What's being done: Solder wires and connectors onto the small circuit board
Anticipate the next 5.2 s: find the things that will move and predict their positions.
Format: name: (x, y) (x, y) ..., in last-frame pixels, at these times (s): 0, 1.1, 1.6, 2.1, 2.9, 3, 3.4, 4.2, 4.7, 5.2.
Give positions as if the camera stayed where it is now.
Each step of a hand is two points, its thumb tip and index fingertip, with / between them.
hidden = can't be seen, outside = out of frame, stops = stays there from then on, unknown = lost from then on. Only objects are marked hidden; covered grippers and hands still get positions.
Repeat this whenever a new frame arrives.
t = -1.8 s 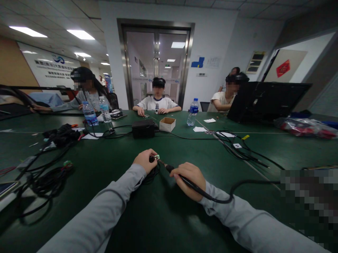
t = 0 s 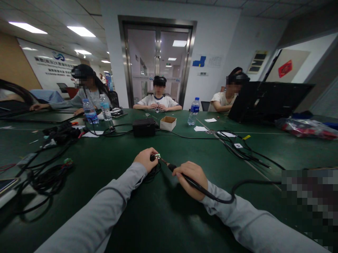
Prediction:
coiled black cable with small circuit board: (151, 171) (147, 164) (110, 153) (87, 145) stops
bundled black cable with small circuit board: (53, 176) (53, 176) (89, 170) (114, 166) (158, 159) stops
left hand: (156, 159)/(157, 157) (158, 194)/(160, 175) unknown

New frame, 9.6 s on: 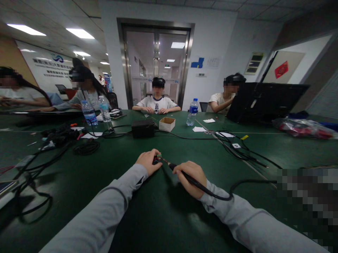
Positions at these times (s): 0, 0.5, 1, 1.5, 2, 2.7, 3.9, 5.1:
coiled black cable with small circuit board: (87, 147) (87, 147) (87, 147) (116, 154) (146, 161) (153, 168) (152, 172) (151, 172)
bundled black cable with small circuit board: (156, 161) (156, 159) (83, 163) (78, 167) (72, 171) stops
left hand: (161, 163)/(159, 156) (159, 163)/(158, 153) (100, 161)/(96, 151) unknown

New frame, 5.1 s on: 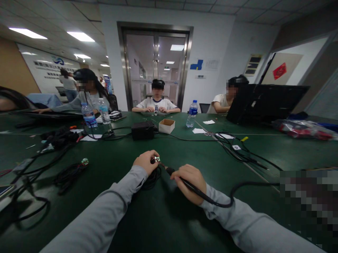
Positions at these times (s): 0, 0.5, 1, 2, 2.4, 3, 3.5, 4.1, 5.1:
coiled black cable with small circuit board: (151, 176) (151, 176) (151, 176) (151, 176) (151, 176) (153, 169) (114, 151) (95, 146) (95, 146)
bundled black cable with small circuit board: (69, 176) (69, 176) (69, 176) (69, 176) (69, 176) (69, 176) (69, 176) hidden (153, 161)
left hand: (156, 163)/(158, 159) (157, 163)/(158, 159) (157, 163)/(158, 159) (157, 163)/(158, 159) (157, 163)/(158, 159) (157, 174)/(156, 159) (127, 161)/(124, 153) unknown

